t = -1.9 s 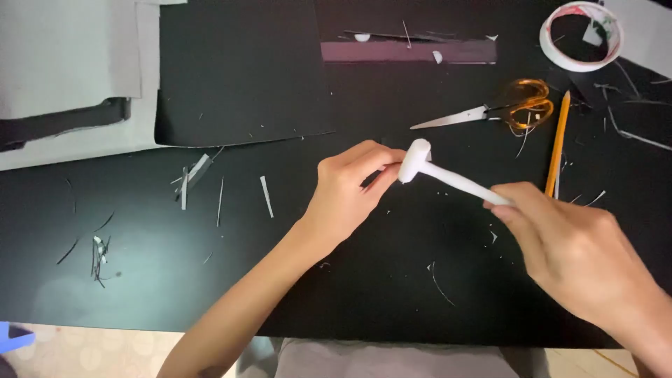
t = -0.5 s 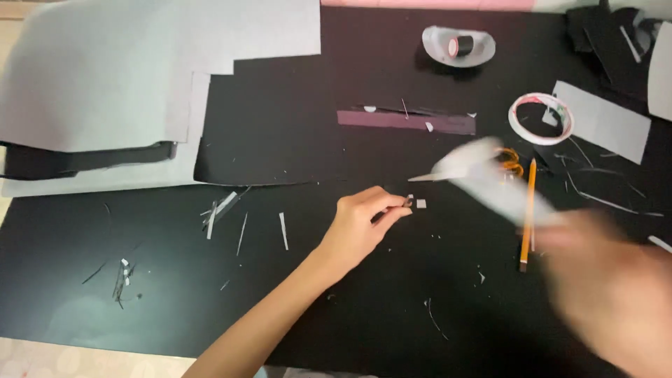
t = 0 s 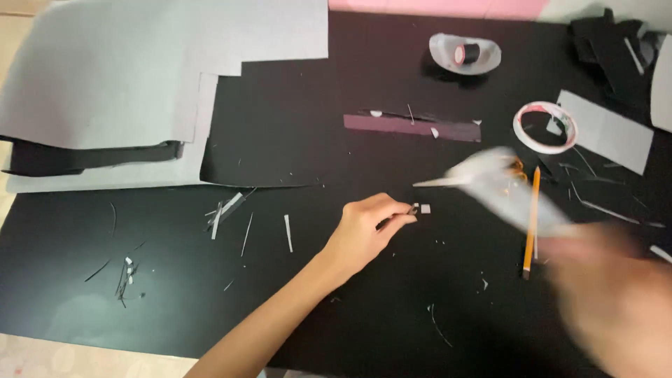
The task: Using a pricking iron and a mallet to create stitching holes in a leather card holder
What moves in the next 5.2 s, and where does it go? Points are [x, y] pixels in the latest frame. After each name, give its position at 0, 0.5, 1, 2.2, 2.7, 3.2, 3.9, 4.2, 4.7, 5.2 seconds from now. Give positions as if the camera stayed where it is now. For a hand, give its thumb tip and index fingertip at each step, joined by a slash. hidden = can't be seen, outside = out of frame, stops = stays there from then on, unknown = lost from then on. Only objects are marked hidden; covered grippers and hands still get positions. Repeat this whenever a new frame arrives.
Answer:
white mallet: [509, 197] [483, 203] [485, 203] [473, 213] [462, 219] [501, 156] [469, 173] stops
metal pricking iron: [414, 209] [407, 206] [415, 210] [411, 212] [410, 210] [412, 207] [402, 200] [410, 206] [418, 206] [430, 201]
left hand: [413, 220]/[412, 214] [407, 218]/[406, 213] [411, 219]/[411, 214] [409, 219]/[410, 215] [410, 222]/[410, 217] [411, 219]/[410, 215] [397, 216]/[398, 206] [415, 259]/[406, 228] [405, 264]/[402, 229] [406, 266]/[402, 231]
right hand: [599, 259]/[594, 252] [553, 257]/[559, 271] [526, 248]/[533, 294] [538, 266]/[530, 272] [531, 278]/[524, 277] [534, 201]/[542, 210] [399, 225]/[397, 213] [398, 221]/[405, 220] [407, 216]/[405, 217] [411, 213]/[411, 211]

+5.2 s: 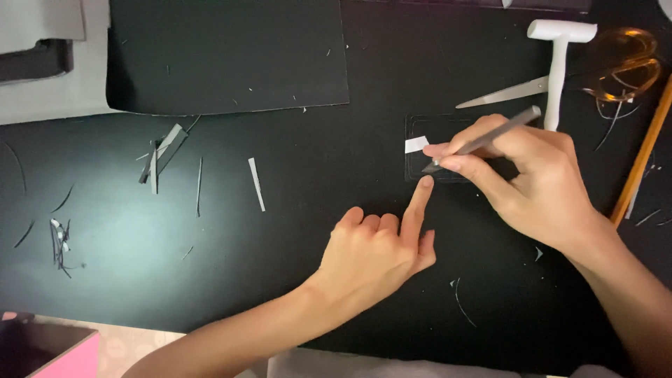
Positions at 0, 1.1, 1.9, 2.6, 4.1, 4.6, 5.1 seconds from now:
metal pricking iron: [481, 141] [456, 146] [453, 148] [450, 151] [445, 152] [446, 151] [457, 143]
left hand: [425, 229]/[424, 181] [409, 224]/[409, 185] [409, 220]/[410, 184] stops
right hand: [445, 161]/[444, 156] [425, 162]/[425, 160] [424, 162]/[424, 161] [425, 164]/[427, 168] [422, 163]/[425, 165] [422, 163]/[426, 165] [423, 156]/[424, 157]

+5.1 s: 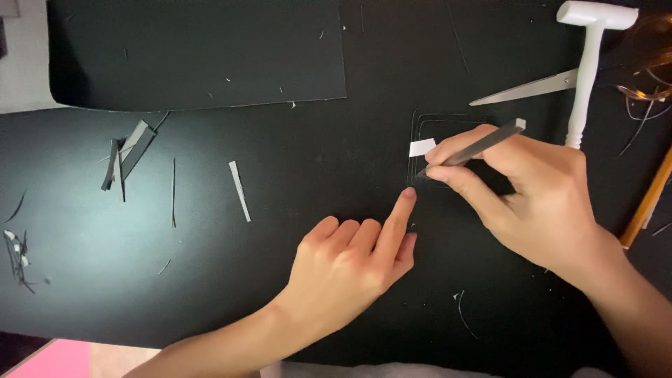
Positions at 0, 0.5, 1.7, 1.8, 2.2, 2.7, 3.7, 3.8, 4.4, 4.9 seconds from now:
metal pricking iron: [472, 150] [482, 157] [476, 164] [475, 167] [473, 168] [473, 166] [464, 176] [462, 180] [452, 186] [489, 195]
left hand: [407, 228]/[410, 194] [405, 226]/[405, 193] [404, 225]/[406, 193] [404, 225]/[406, 193] [404, 225]/[406, 194] [406, 224]/[411, 191] [400, 222]/[410, 191] [399, 223]/[409, 190] [458, 208]/[468, 180] [474, 204]/[480, 201]
right hand: [432, 164]/[433, 165] [423, 173]/[438, 173] [423, 173]/[431, 177] [423, 173]/[429, 180] [423, 176]/[429, 178] [427, 175]/[429, 174] [424, 177]/[427, 183] [425, 176]/[425, 186] [430, 185]/[437, 177] [533, 141]/[541, 115]

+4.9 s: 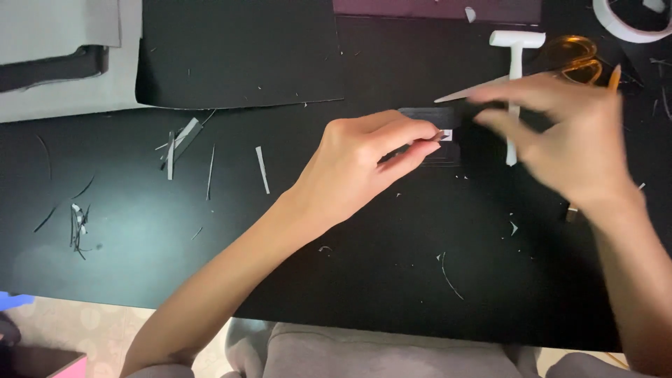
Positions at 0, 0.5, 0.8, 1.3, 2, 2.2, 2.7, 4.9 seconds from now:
white mallet: [516, 84] [512, 86] [554, 55] [507, 142] [515, 151] [572, 140] outside [513, 148]
right hand: [478, 117]/[478, 95] [497, 118]/[525, 132] [563, 106]/[572, 110] [560, 194]/[554, 194] [589, 206]/[577, 199] [640, 212]/[612, 210] [653, 239]/[620, 229] [619, 216]/[592, 193]

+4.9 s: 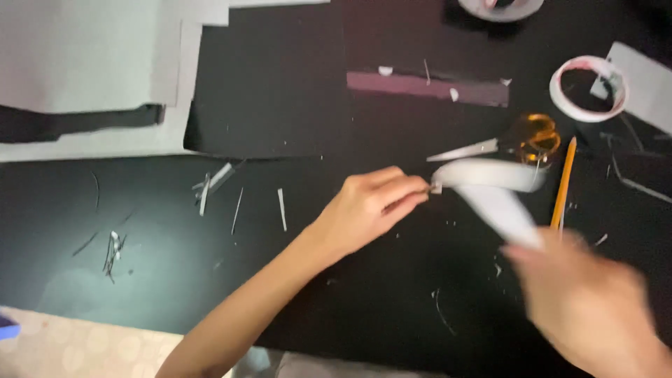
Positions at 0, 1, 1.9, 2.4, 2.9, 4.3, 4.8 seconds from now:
white mallet: [496, 204] [488, 168] stops
metal pricking iron: [432, 188] [425, 191] [438, 186] [526, 183] [551, 179] [498, 190] [505, 186]
black leather card holder: [420, 190] [420, 190] [420, 190] [424, 192] [422, 176] [415, 191] [420, 199]
left hand: [422, 196]/[426, 190] [398, 231]/[396, 220] [386, 236]/[391, 213] [417, 192]/[413, 161] [411, 183]/[410, 176] [407, 206]/[403, 182] [407, 209]/[406, 178]
right hand: [586, 265]/[564, 245] [406, 203]/[404, 197] [416, 193]/[410, 192] [502, 182]/[500, 181] [527, 178]/[525, 178] [487, 194]/[479, 191] [491, 191]/[488, 184]

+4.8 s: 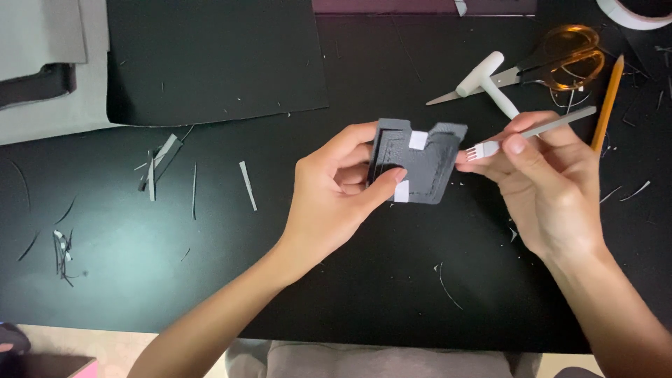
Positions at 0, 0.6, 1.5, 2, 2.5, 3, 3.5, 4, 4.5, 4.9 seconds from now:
metal pricking iron: [531, 132] [536, 134] [519, 158] [527, 161] [531, 166] [536, 163] [524, 157] [512, 152] [499, 167] [496, 158]
black leather card holder: [416, 162] [420, 175] [406, 203] [407, 204] [406, 203] [404, 200] [406, 203] [399, 181] [415, 208] [397, 179]
left hand: [399, 177]/[395, 135] [410, 188]/[406, 152] [421, 195]/[410, 188] [423, 198]/[412, 189] [422, 198]/[411, 186] [421, 197]/[409, 185] [422, 203]/[412, 188] [412, 197]/[390, 144] [420, 233]/[420, 134] [401, 199]/[384, 114]
right hand: [511, 140]/[506, 130] [508, 140]/[510, 133] [479, 166]/[489, 157] [482, 166]/[490, 162] [483, 168]/[495, 164] [490, 164]/[504, 162] [487, 166]/[494, 159] [478, 159]/[487, 153] [473, 181]/[474, 171] [466, 166]/[468, 161]

